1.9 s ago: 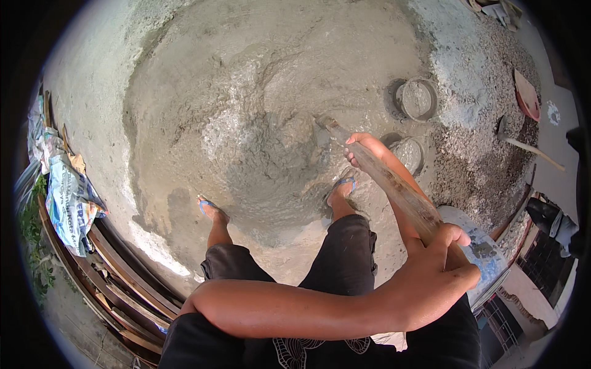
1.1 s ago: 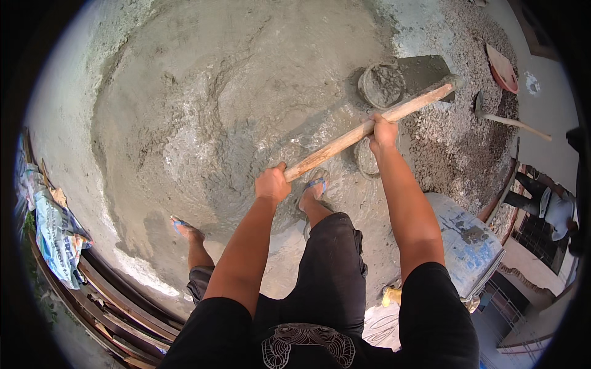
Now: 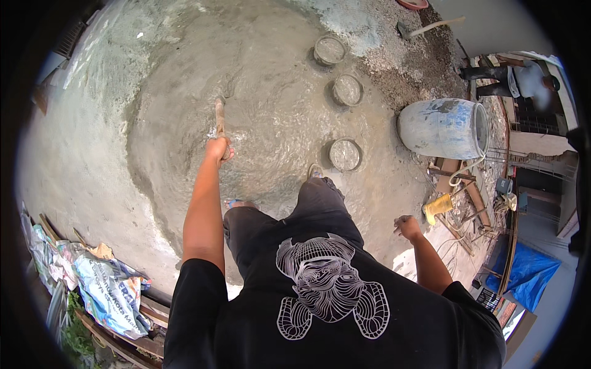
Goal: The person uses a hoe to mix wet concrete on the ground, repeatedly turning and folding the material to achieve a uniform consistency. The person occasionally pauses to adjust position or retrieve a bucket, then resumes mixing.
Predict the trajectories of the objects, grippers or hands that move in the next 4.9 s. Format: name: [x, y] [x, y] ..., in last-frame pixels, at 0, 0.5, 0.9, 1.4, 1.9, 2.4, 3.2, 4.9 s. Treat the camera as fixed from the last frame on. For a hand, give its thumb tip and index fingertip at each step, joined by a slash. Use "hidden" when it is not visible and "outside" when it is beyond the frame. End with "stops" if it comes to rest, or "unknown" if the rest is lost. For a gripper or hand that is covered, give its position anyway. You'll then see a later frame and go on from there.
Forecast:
left hand: [229, 143]/[228, 138] [269, 175]/[251, 153] [261, 217]/[250, 206] [244, 221]/[239, 210] [232, 252]/[231, 246] [274, 214]/[274, 208] [265, 256]/[260, 248] [286, 266]/[278, 258]
right hand: [395, 223]/[394, 227] [395, 215]/[392, 215] [398, 201]/[395, 204] [376, 243]/[375, 247] [382, 250]/[382, 249] [375, 272]/[374, 273] [398, 250]/[397, 249] [392, 244]/[390, 243]

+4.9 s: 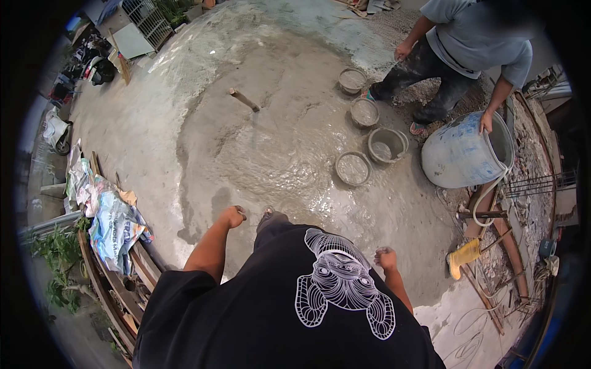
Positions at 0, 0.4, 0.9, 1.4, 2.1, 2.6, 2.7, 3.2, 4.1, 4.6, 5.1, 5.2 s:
wooden-handled hoe: [245, 101] [245, 101] [245, 101] [245, 101] [245, 101] [245, 101] [245, 101] [244, 97] [256, 127] [278, 125] [282, 81] [281, 85]
left hand: [244, 219]/[243, 212] [256, 214]/[254, 208] [266, 214]/[265, 208] [249, 219]/[248, 214] [235, 184]/[236, 181] [229, 170]/[229, 168] [230, 149]/[229, 149] [241, 86]/[238, 87] [256, 136]/[247, 133] [260, 171]/[256, 167] [275, 102]/[274, 104] [275, 113]/[274, 115]
right hand: [378, 253]/[377, 252] [379, 263]/[377, 263] [384, 262]/[382, 262] [376, 248]/[375, 247] [354, 210]/[355, 210] [349, 195]/[350, 195] [349, 195]/[349, 195] [361, 211]/[361, 212] [279, 132]/[282, 142] [255, 126]/[257, 128] [268, 84]/[273, 82] [268, 93]/[273, 90]

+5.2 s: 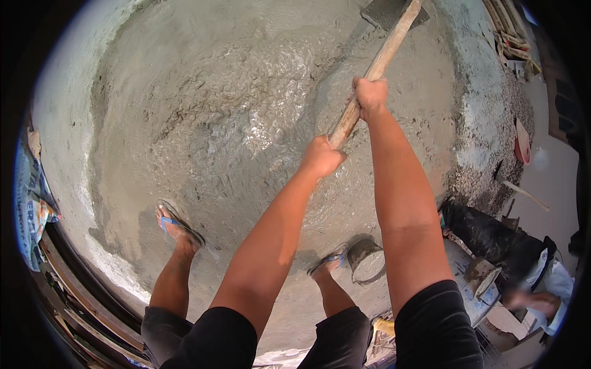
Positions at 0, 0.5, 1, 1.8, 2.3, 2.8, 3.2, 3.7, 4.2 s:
wooden-handled hoe: [379, 69] [339, 157] [337, 83] [278, 53] [289, 152] [338, 139] [323, 154] [233, 94] [174, 123]
left hand: [342, 158]/[334, 151] [283, 291]/[276, 282] [298, 218]/[292, 211] [266, 180]/[251, 163] [301, 279]/[289, 265] [311, 272]/[302, 256] [310, 286]/[301, 272] [242, 261]/[225, 242] [233, 227]/[222, 214]
right hand: [355, 82]/[366, 81] [291, 220]/[300, 214] [301, 126]/[305, 132] [257, 65]/[257, 71] [280, 198]/[285, 193] [314, 189]/[318, 182] [302, 202]/[305, 204] [197, 161]/[203, 155] [164, 161]/[175, 154]

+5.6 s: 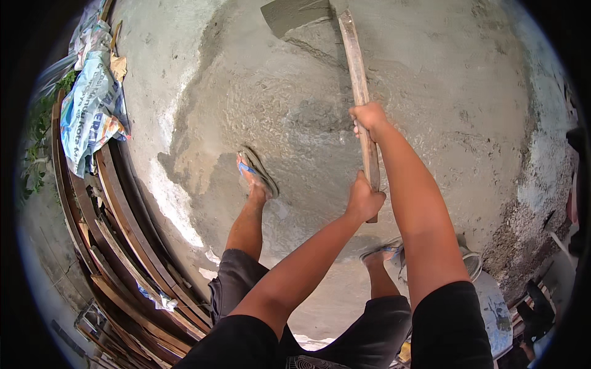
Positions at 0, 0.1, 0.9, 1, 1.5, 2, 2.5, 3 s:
wooden-handled hoe: [360, 92] [366, 100] [450, 132] [440, 122] [399, 131] [410, 139] [419, 172] [423, 130]
left hand: [379, 185]/[369, 174] [387, 202]/[376, 190] [422, 261]/[420, 241] [429, 226]/[429, 204] [411, 278]/[407, 274] [418, 319]/[416, 299] [437, 329]/[434, 325] [364, 253]/[363, 235]
right hand: [347, 106]/[349, 109] [357, 123]/[359, 126] [435, 159]/[435, 146] [429, 97]/[428, 90] [384, 126]/[389, 116] [399, 181]/[403, 156] [412, 199]/[412, 181] [417, 108]/[419, 110]

